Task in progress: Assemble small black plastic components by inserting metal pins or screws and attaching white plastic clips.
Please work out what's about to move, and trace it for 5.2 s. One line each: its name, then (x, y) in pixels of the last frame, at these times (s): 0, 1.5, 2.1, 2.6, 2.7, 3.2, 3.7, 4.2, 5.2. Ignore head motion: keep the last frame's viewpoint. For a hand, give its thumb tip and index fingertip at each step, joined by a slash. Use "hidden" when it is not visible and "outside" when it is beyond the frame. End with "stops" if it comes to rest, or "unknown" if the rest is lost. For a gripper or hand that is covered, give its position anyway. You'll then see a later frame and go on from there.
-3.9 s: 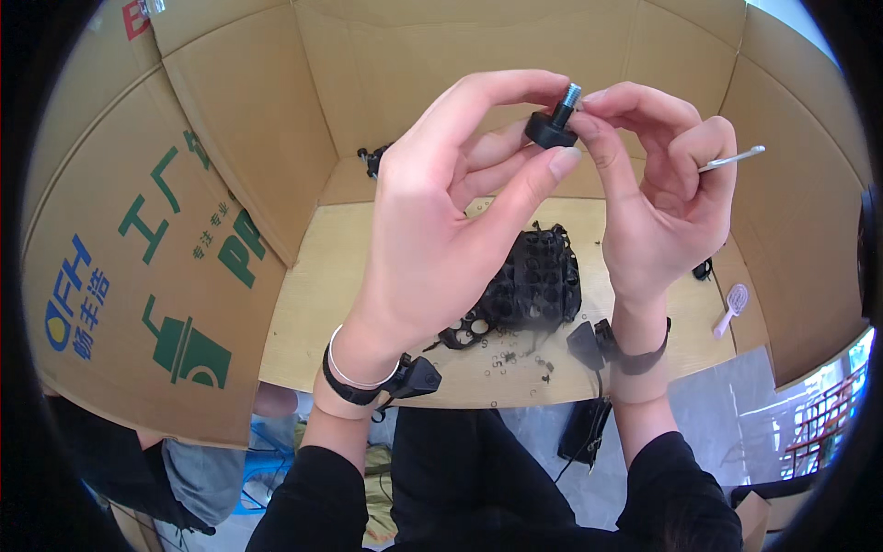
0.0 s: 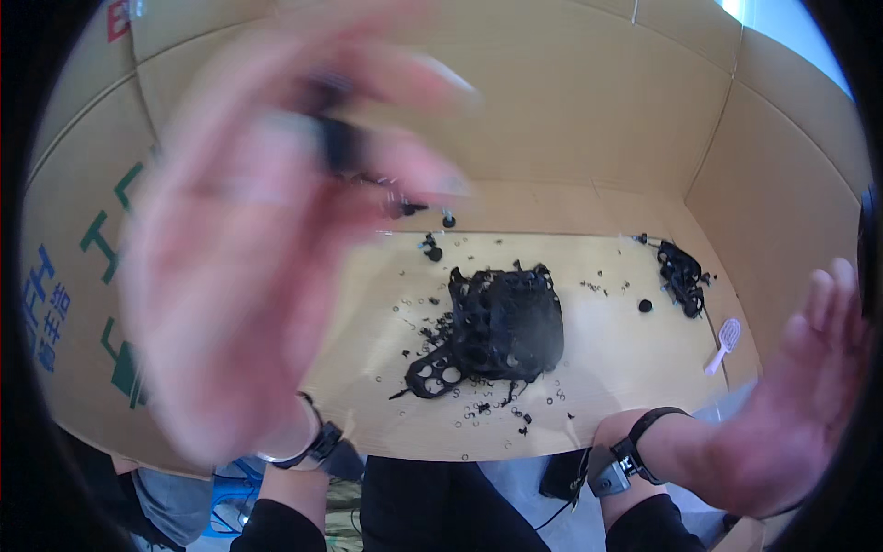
white floss pick: hidden (722, 264) (721, 282) (745, 228) (803, 214) (795, 264) (775, 183) (771, 175) (848, 250)
black-headed metal screw: (331, 135) (594, 238) (592, 243) (578, 230) (586, 223) (585, 224) (603, 230) (621, 236) (567, 198)
left hand: (355, 174)/(380, 85) (607, 342)/(586, 166) (585, 315)/(606, 169) (567, 286)/(593, 162) (584, 275)/(577, 138) (555, 262)/(567, 117) (558, 279)/(598, 223) (572, 269)/(610, 179) (551, 228)/(549, 163)
right hand: (852, 301)/(835, 253) (650, 247)/(668, 221) (646, 253)/(659, 238) (664, 213)/(662, 209) (775, 219)/(728, 245) (617, 230)/(724, 249) (642, 230)/(720, 215) (692, 217)/(716, 187) (809, 234)/(816, 220)

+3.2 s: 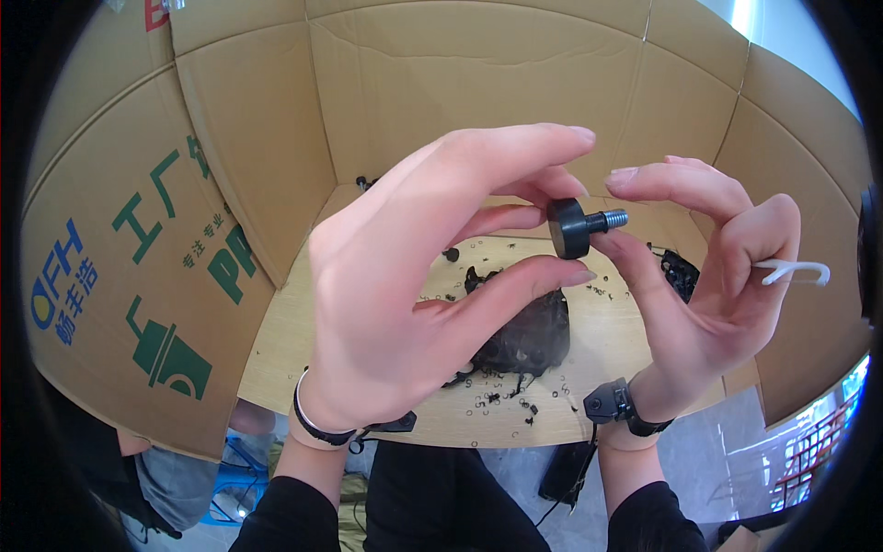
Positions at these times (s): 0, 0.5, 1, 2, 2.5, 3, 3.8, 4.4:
white floss pick: (786, 268) (768, 189) (765, 181) (841, 254) (743, 170) (748, 171) (644, 139) (686, 145)
black-headed metal screw: (581, 226) (599, 232) (616, 238) (563, 200) (578, 202) (577, 196) (544, 173) (558, 184)
thin black rubber strand: hidden hidden hidden (695, 197) (598, 223) (627, 204) hidden hidden
left hand: (551, 263)/(566, 122) (554, 279)/(594, 226) (567, 269)/(607, 183) (547, 230)/(546, 165) (555, 201)/(559, 179) (560, 232)/(554, 169) (546, 193)/(546, 157) (554, 211)/(539, 164)
right hand: (612, 231)/(717, 252) (637, 232)/(713, 219) (686, 221)/(710, 191) (802, 237)/(809, 224) (635, 228)/(704, 230) (644, 192)/(705, 210) (597, 177)/(613, 165) (587, 186)/(641, 192)

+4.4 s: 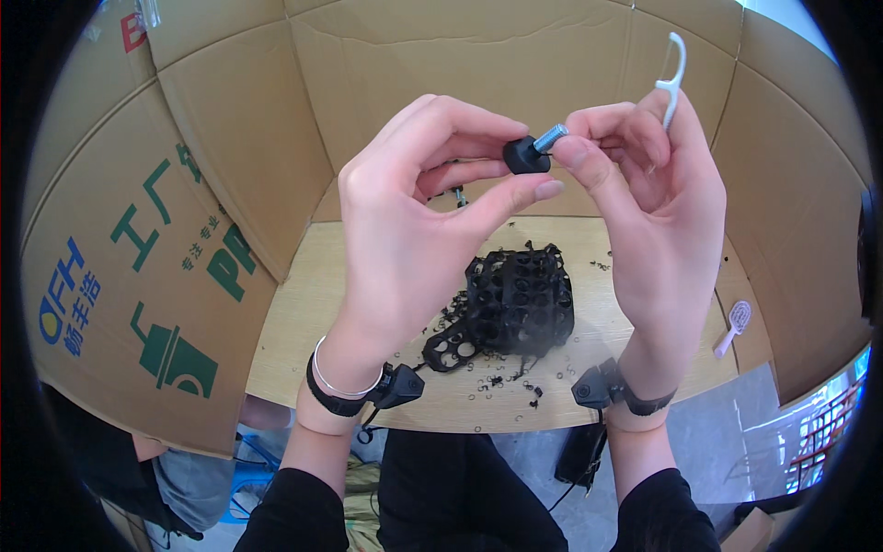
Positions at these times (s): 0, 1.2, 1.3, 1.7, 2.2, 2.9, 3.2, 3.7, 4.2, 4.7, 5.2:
white floss pick: (671, 97) (834, 179) (835, 191) (652, 182) (510, 192) (528, 100) (517, 112) (488, 129) (483, 149) (491, 144) (517, 112)
black-headed metal screw: (533, 150) (500, 128) (514, 137) (387, 90) (424, 192) (479, 159) (478, 148) (428, 142) hidden hidden hidden
black-headed metal screw: (446, 238) (446, 238) (446, 238) (446, 238) (446, 238) (446, 238) (446, 238) (446, 238) (447, 236) (452, 216) (466, 157)
thin black rubber strand: hidden (636, 115) (647, 125) (795, 157) hidden hidden hidden hidden hidden hidden hidden
left hand: (532, 180)/(509, 131) (487, 157)/(489, 120) (496, 161)/(500, 122) (383, 100)/(390, 73) (424, 195)/(419, 190) (463, 162)/(479, 132) (465, 161)/(484, 116) (439, 165)/(422, 148) (450, 234)/(451, 214) (442, 220)/(429, 211) (454, 142)/(473, 120)
right hand: (564, 149)/(624, 153) (766, 118)/(785, 178) (785, 132)/(786, 168) (807, 168)/(804, 161) (530, 229)/(537, 218) (522, 113)/(505, 128) (502, 128)/(497, 117) (489, 142)/(488, 135) (483, 160)/(484, 153) (488, 156)/(489, 150) (505, 125)/(502, 121)

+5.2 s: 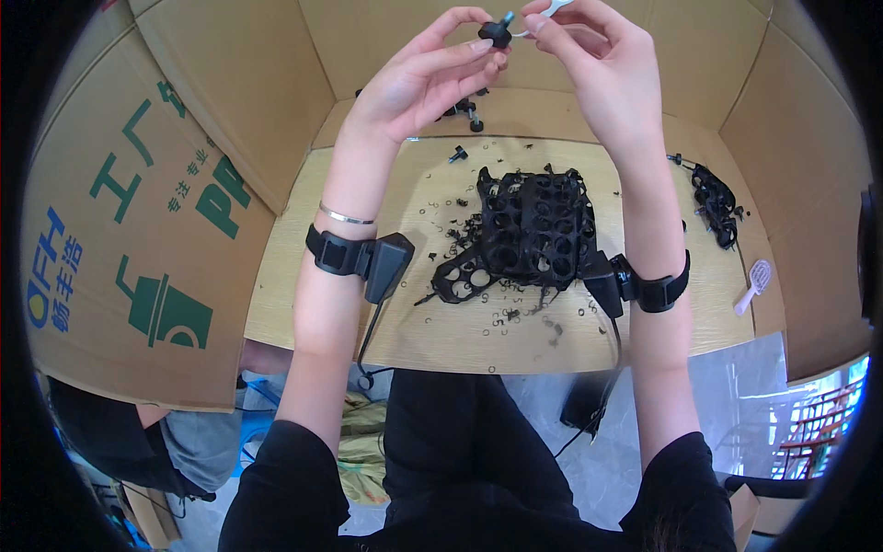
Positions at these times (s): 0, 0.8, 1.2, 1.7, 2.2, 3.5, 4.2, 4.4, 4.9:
white floss pick: (548, 12) outside outside outside outside outside outside outside outside
black-headed metal screw: (497, 32) (510, 7) outside outside (518, 1) outside outside outside outside
left hand: (473, 44)/(494, 24) (505, 22)/outside (500, 18)/outside (498, 23)/outside (513, 30)/outside (522, 42)/(528, 1) (535, 16)/outside (536, 19)/outside (521, 13)/outside
right hand: (534, 25)/(530, 21) outside outside outside (593, 11)/outside (613, 10)/(646, 14) outside outside (676, 2)/outside

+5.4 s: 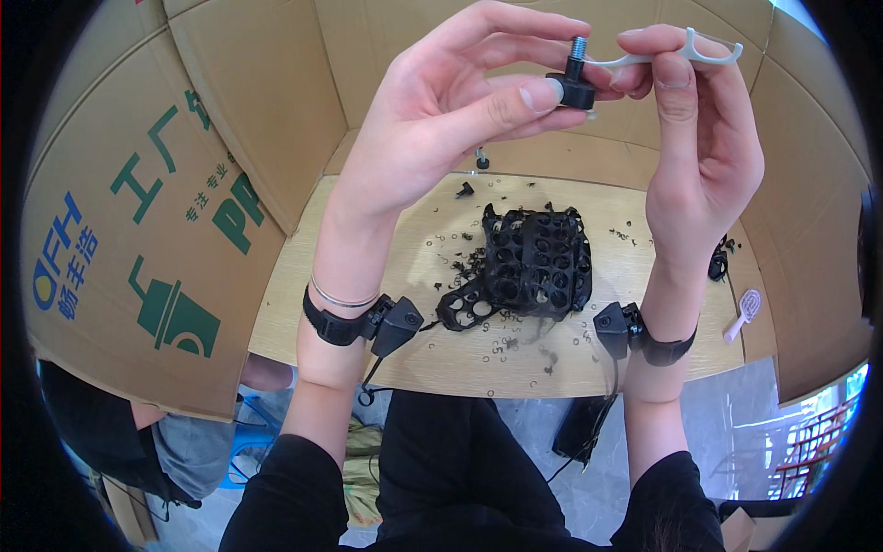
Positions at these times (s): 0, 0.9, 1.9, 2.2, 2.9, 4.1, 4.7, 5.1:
white floss pick: (665, 57) (716, 101) (712, 61) (763, 83) (723, 66) (762, 70) (752, 66) (835, 136)
black-headed metal screw: (573, 80) (581, 101) (570, 71) (575, 75) (560, 75) (552, 55) (561, 67) (537, 64)
thin black rubber strand: hidden hidden (606, 75) (638, 58) (614, 83) (624, 64) (639, 60) (669, 60)
left hand: (542, 80)/(558, 19) (562, 110)/(576, 59) (543, 99)/(545, 52) (548, 99)/(549, 56) (532, 87)/(539, 59) (520, 71)/(526, 42) (544, 91)/(541, 50) (522, 81)/(516, 53)
right hand: (675, 64)/(647, 39) (613, 108)/(644, 72) (639, 74)/(672, 89) (680, 59)/(705, 84) (665, 85)/(673, 67) (720, 78)/(732, 72) (668, 71)/(695, 87) (792, 97)/(795, 91)

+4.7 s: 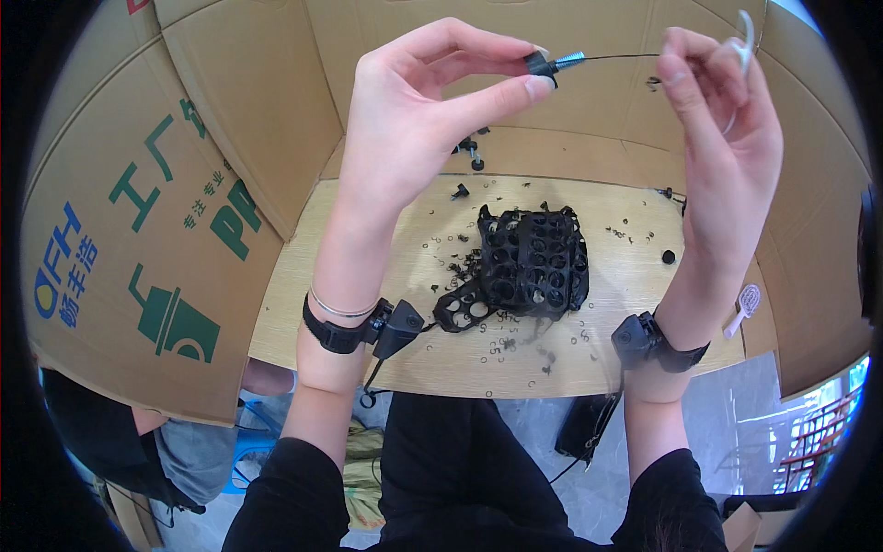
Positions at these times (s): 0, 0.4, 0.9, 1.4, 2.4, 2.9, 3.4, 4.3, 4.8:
white floss pick: (744, 58) (831, 127) (718, 74) (731, 58) (567, 138) (562, 106) (640, 183) (622, 198) (598, 122)
black-headed metal screw: (549, 66) (526, 64) (590, 106) (565, 87) hidden hidden hidden hidden hidden
black-headed metal screw: (459, 190) (459, 190) (459, 190) (459, 190) (459, 190) (459, 190) (459, 190) (459, 190) (515, 121)
thin black rubber strand: (628, 57) (659, 56) (610, 110) (649, 92) hidden hidden hidden hidden hidden
left hand: (533, 91)/(529, 50) (510, 81)/(505, 54) (533, 84)/(559, 89) (543, 112)/(544, 72) (475, 87)/(458, 69) (453, 254)/(445, 226) (478, 164)/(473, 147) (480, 179)/(462, 171) (511, 110)/(518, 117)
right hand: (659, 67)/(686, 81) (786, 89)/(790, 83) (632, 110)/(648, 67) (653, 67)/(651, 45) (576, 160)/(581, 145) (538, 121)/(554, 125) (619, 194)/(635, 199) (606, 207)/(614, 216) (552, 152)/(575, 134)

